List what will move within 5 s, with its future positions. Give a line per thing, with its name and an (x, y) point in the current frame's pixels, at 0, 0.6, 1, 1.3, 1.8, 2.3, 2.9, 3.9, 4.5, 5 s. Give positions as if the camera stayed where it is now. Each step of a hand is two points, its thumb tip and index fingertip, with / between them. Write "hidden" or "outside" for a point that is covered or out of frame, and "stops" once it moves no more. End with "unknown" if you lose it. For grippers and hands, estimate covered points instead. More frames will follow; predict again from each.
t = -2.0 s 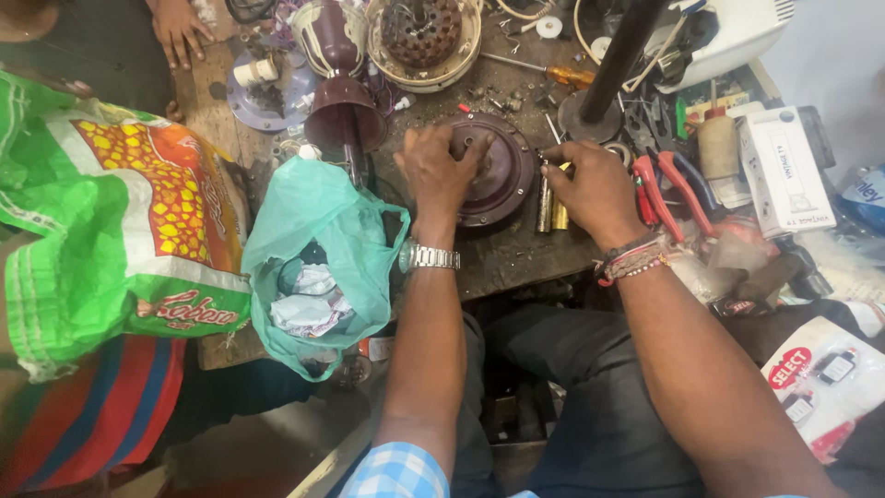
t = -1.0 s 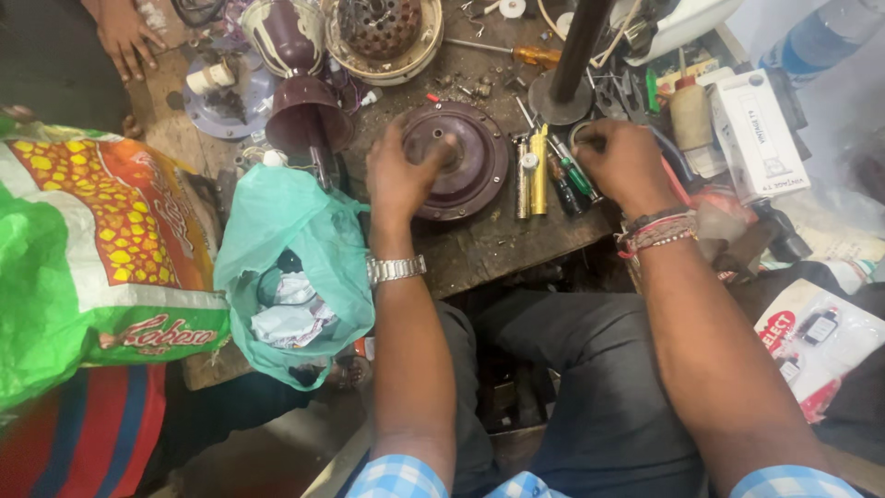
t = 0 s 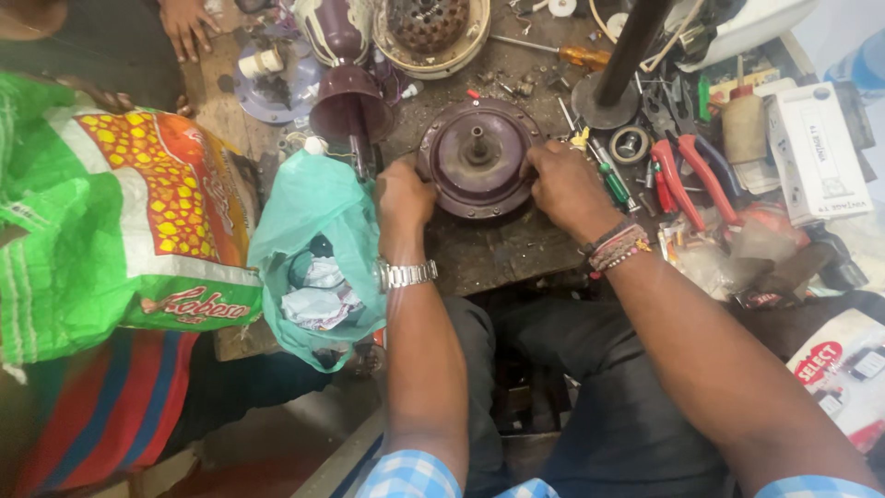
left hand: (434, 181)/(422, 171) (432, 183)/(421, 172) (433, 176)/(420, 172) (437, 180)/(424, 173) (439, 176)/(421, 171) (439, 184)/(422, 170) (438, 185)/(422, 176) (453, 141)/(429, 114) (427, 172)/(427, 158) (454, 151)/(422, 120)
right hand: (534, 181)/(531, 170) (532, 185)/(529, 173) (532, 184)/(527, 172) (532, 184)/(529, 171) (531, 184)/(532, 170) (531, 183)/(530, 169) (533, 186)/(534, 169) (536, 150)/(543, 159) (533, 160)/(541, 165) (527, 175)/(539, 165)

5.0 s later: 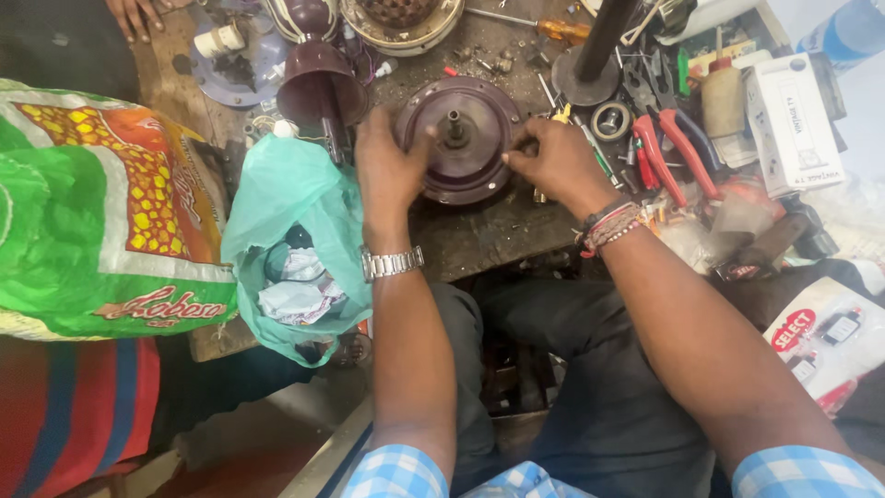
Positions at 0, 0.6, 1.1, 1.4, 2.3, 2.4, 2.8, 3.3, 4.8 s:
left hand: (432, 135)/(398, 104) (477, 142)/(427, 98) stops
right hand: (508, 159)/(520, 148) (517, 159)/(525, 148) (518, 164)/(526, 150) (517, 163)/(523, 151) (514, 164)/(526, 151) (514, 163)/(523, 151) (515, 164)/(520, 150) (517, 166)/(523, 153) (585, 175)/(574, 169)

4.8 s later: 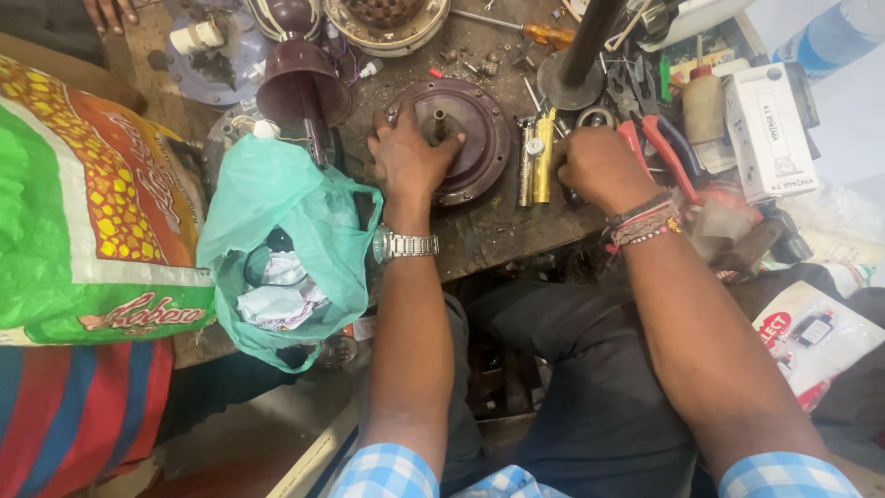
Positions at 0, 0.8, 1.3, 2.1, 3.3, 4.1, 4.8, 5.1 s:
left hand: (462, 143)/(410, 95) (462, 139)/(408, 94) (463, 141)/(410, 95) (462, 135)/(404, 98) (432, 141)/(399, 143) (406, 126)/(386, 113) (396, 87)/(379, 98) (398, 124)/(380, 133)
right hand: (568, 172)/(557, 166) (542, 189)/(541, 181) (491, 217)/(494, 220) (567, 173)/(564, 161) (555, 162)/(556, 150) (502, 135)/(508, 100) (490, 132)/(495, 105) (493, 132)/(501, 109)

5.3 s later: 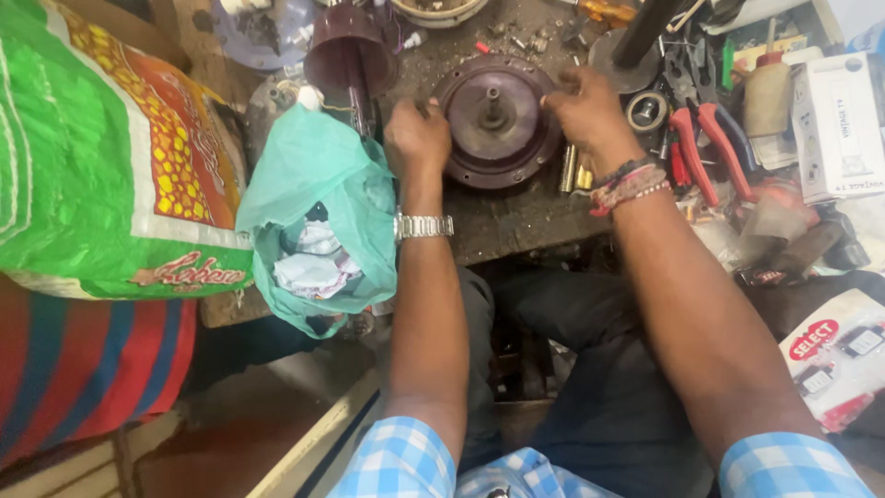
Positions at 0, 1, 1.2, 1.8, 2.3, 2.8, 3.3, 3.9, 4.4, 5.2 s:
maroon ceiling fan motor: (495, 120) (498, 131) (491, 130) (484, 135) (485, 132) (495, 121) (532, 85) (515, 106) (520, 104) (469, 97)
left hand: (431, 101)/(418, 108) (452, 99)/(418, 109) (449, 104)/(420, 111) (436, 107)/(421, 114) (437, 107)/(423, 110) (447, 79)/(412, 70) (548, 140)/(536, 35) (560, 146)/(522, 28) (549, 131)/(531, 25) (446, 70)/(412, 51)
right hand: (543, 102)/(557, 77) (546, 109)/(552, 83) (566, 116)/(572, 90) (485, 126)/(487, 111) (502, 115)/(513, 92) (529, 86)/(522, 80) (581, 78)/(576, 88) (658, 98)/(670, 85) (715, 99)/(718, 93) (599, 115)/(605, 102)

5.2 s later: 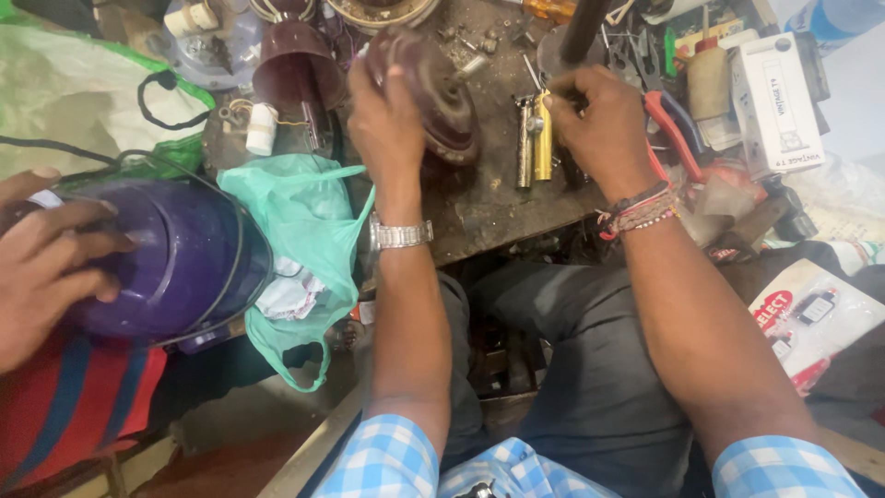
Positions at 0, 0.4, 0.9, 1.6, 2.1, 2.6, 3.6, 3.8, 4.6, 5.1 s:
maroon ceiling fan motor: (427, 97) (436, 107) (460, 90) (459, 106) stops
teal plastic bag: (301, 249) (301, 249) (301, 249) (270, 240) (258, 228) (461, 155) (673, 118) stops
purple mixer grinder base with cord: (159, 259) (159, 259) (159, 259) (159, 259) (159, 259) (159, 259) (159, 259) (159, 259) (159, 259) (228, 248)
dark brown rag: hidden hidden hidden hidden hidden (365, 214) (369, 220) (384, 205) (406, 196) (406, 196)
left hand: (395, 72)/(361, 56) (387, 96)/(378, 106) (460, 132)/(414, 102) (284, 302)/(269, 292) (298, 284)/(284, 266) (299, 259)/(293, 247) (301, 288)/(306, 243) (137, 318)/(196, 293) (148, 305)/(228, 279) (122, 250)/(176, 226)
right hand: (550, 103)/(555, 90) (548, 102)/(551, 89) (510, 121)/(512, 112) (313, 268)/(299, 223) (309, 251)/(314, 188) (513, 187)/(517, 160) (552, 232)/(570, 174) (538, 239)/(553, 184) (496, 250)/(524, 198) (320, 263)/(316, 263)

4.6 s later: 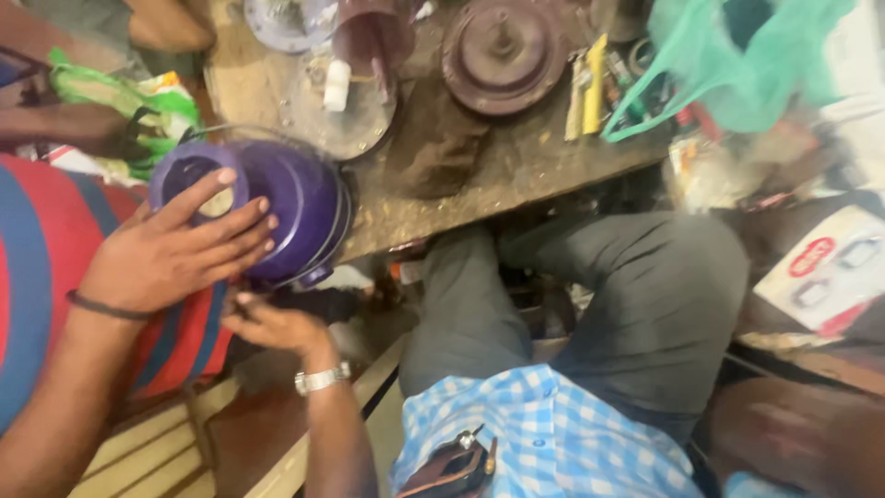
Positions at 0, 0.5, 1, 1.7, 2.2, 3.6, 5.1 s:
purple mixer grinder base with cord: (263, 210) (281, 189) (375, 194) (462, 163) (469, 179) (475, 165) (514, 206)
left hand: (209, 240)/(280, 218) (185, 184)/(232, 161) (306, 212)/(315, 169) (478, 220)/(410, 146) (523, 212)/(432, 138) (521, 203)/(433, 131) (539, 240)/(493, 141)
right hand: (548, 189)/(584, 132) (364, 206)/(358, 208) (473, 159)/(454, 159) (540, 145)/(542, 96) (498, 185)/(485, 144) (497, 124)/(499, 132) (696, 355)/(660, 304)

